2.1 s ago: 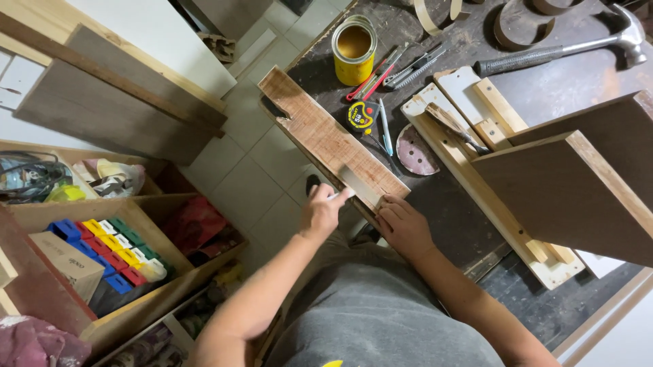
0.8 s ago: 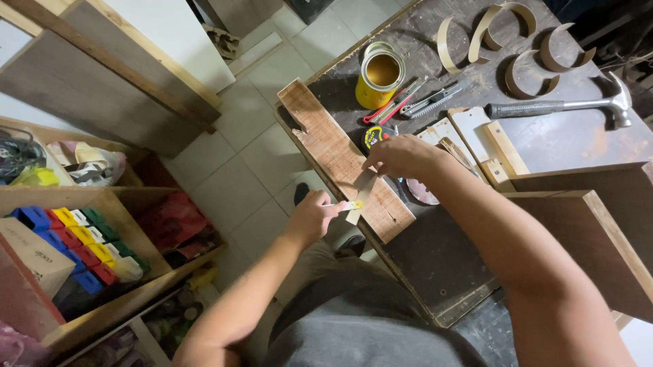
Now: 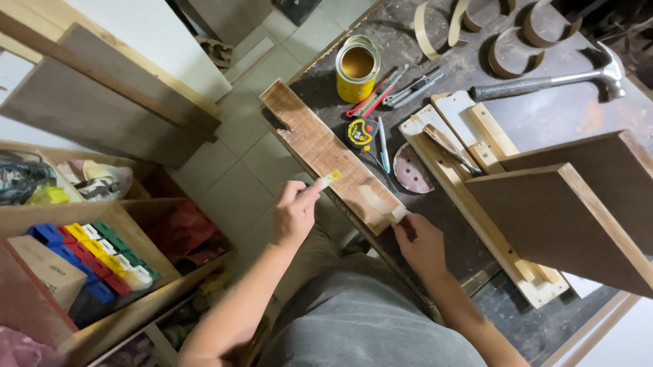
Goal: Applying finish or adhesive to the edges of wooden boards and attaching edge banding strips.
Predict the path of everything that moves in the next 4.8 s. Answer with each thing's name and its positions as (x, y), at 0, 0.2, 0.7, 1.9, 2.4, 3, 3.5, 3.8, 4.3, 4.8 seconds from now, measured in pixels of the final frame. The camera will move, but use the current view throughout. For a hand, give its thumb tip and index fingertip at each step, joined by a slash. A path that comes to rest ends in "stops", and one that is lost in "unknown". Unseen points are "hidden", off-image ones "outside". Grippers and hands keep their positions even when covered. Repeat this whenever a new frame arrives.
curled beige edge banding strip: (380, 204) (371, 209) (370, 206) (365, 204) (363, 202) (362, 200) (363, 201) stops
flat glue spreader stick: (326, 180) (346, 198) (344, 200) (332, 190) (324, 186) (327, 180) (332, 183) (328, 184) (331, 190) (337, 194)
left hand: (316, 194)/(323, 185) (330, 207)/(337, 199) (327, 206)/(335, 199) (324, 199)/(326, 192) (319, 197)/(317, 192) (322, 191)/(321, 186) (327, 193)/(328, 190) (324, 194)/(324, 192) (327, 200)/(327, 198) (332, 204)/(334, 202)

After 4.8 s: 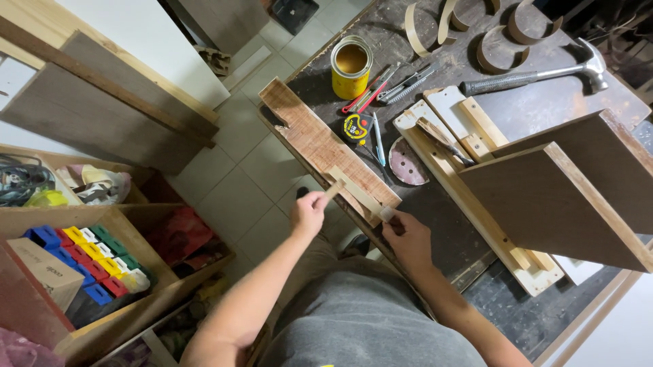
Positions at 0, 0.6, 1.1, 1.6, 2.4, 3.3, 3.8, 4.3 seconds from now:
curled beige edge banding strip: (362, 195) (367, 196) (407, 161) outside outside stops
flat glue spreader stick: (333, 191) (324, 184) (300, 168) (260, 130) (248, 108) (360, 129) (396, 166) (338, 151)
left hand: (328, 200)/(329, 199) (317, 194)/(315, 192) (293, 177)/(295, 175) (253, 136)/(258, 138) (240, 112)/(243, 111) (348, 139)/(351, 136) (386, 179)/(388, 170) (340, 158)/(340, 148)
right hand: (384, 224)/(390, 213) (394, 225)/(401, 214) (427, 184)/(429, 186) outside (428, 8)/(437, 14) (451, 247)/(441, 252) (484, 287)/(473, 280) (436, 263)/(431, 271)

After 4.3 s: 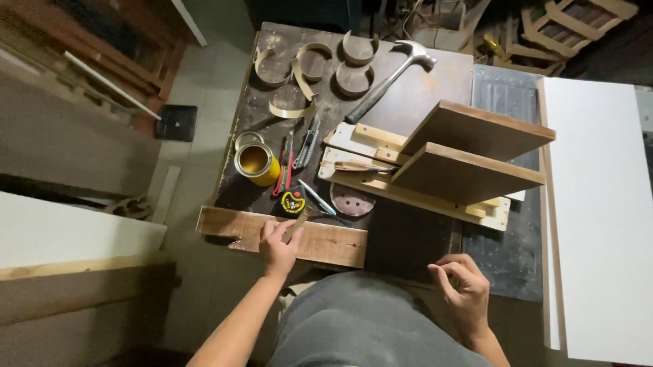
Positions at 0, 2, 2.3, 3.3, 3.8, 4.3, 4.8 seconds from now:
flat glue spreader stick: (296, 226) (309, 228) (311, 228) (307, 229) (305, 229) (292, 226) (329, 232)
left hand: (301, 231)/(296, 223) (309, 240)/(306, 229) (309, 228)/(299, 217) (326, 213)/(316, 171) (302, 242)/(297, 225) (287, 235)/(286, 226) (330, 242)/(328, 234)
right hand: (432, 268)/(433, 275) (302, 247)/(323, 282) (460, 328)/(457, 311) (445, 284)/(443, 276) (423, 283)/(423, 276) (592, 361)/outside (532, 365)/(520, 365)

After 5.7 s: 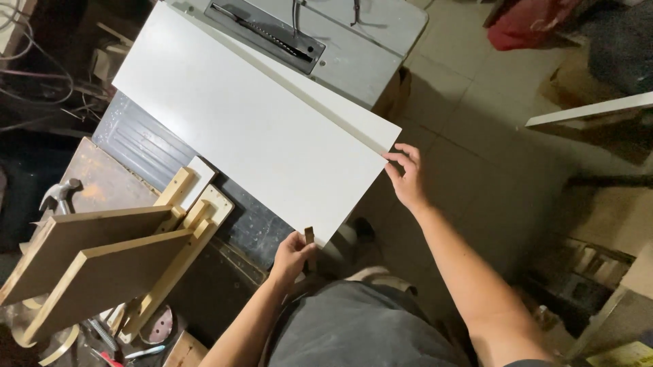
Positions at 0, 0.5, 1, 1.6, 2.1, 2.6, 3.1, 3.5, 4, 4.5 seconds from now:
flat glue spreader stick: (309, 241) (326, 243) (302, 252) (282, 270) (169, 336) outside hidden hidden hidden hidden
open yellow glue can: outside outside outside outside outside outside (156, 357) (172, 334) (192, 307) (212, 279)
long white laminated board: (250, 124) (261, 129) stops
left hand: (319, 248)/(311, 249) (333, 253)/(326, 253) (307, 263)/(301, 263) (289, 279)/(284, 279) outside outside outside/(126, 365) unknown
right hand: (387, 165)/(384, 156) (405, 173)/(404, 172) (349, 282)/(343, 264) (339, 261)/(334, 284) (341, 252)/(363, 262) (329, 318)/(338, 311) (376, 310)/(384, 308) unknown

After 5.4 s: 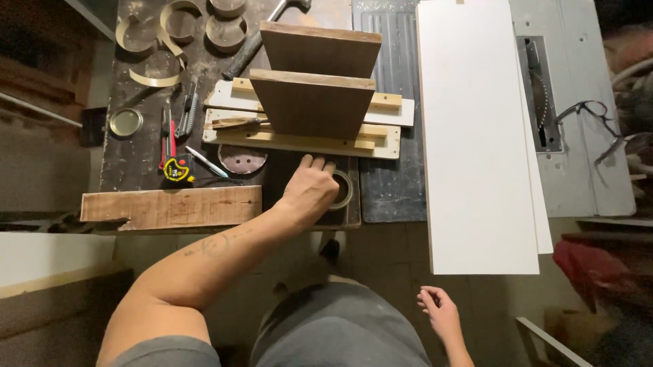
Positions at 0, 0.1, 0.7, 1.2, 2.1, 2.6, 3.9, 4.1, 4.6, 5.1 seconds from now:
flat glue spreader stick: hidden hidden (318, 183) (315, 185) (392, 260) (431, 298) (449, 250) (437, 247) (446, 241) (474, 247)
left hand: (321, 185)/(320, 192) (325, 184)/(323, 190) (306, 186)/(312, 179) (304, 194)/(315, 185) (346, 222)/(332, 217) (432, 303)/(426, 296) (452, 252)/(443, 251) (444, 249)/(432, 249) (451, 244)/(442, 241) (472, 247)/(469, 248)
right hand: (424, 293)/(420, 290) (425, 294)/(422, 291) (428, 295)/(424, 293) (454, 282)/(451, 279) (489, 222)/(485, 219) (496, 192)/(489, 178) (488, 183)/(475, 166) stops

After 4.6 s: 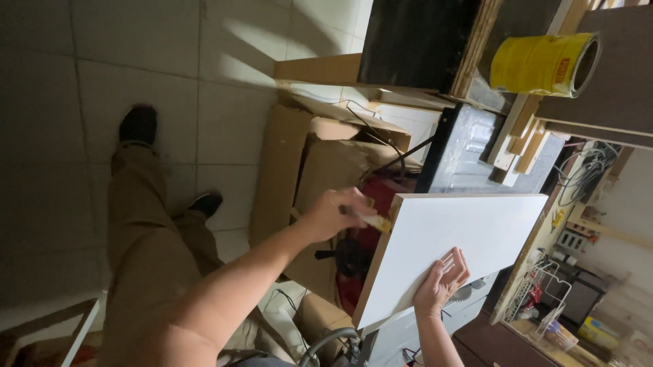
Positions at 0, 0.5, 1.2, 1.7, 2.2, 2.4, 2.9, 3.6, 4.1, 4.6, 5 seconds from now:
flat glue spreader stick: (372, 219) (362, 255) (360, 269) (378, 184) (383, 200) (380, 186) (378, 204) (385, 192) (383, 211) (367, 257) (363, 260)
left hand: (365, 226)/(372, 214) (358, 252)/(361, 248) (359, 260)/(357, 265) (370, 191)/(372, 185) (374, 200)/(378, 191) (369, 193)/(372, 183) (369, 204)/(376, 197) (368, 195)/(378, 182) (371, 217)/(383, 205) (361, 253)/(363, 247) (354, 258)/(355, 254)

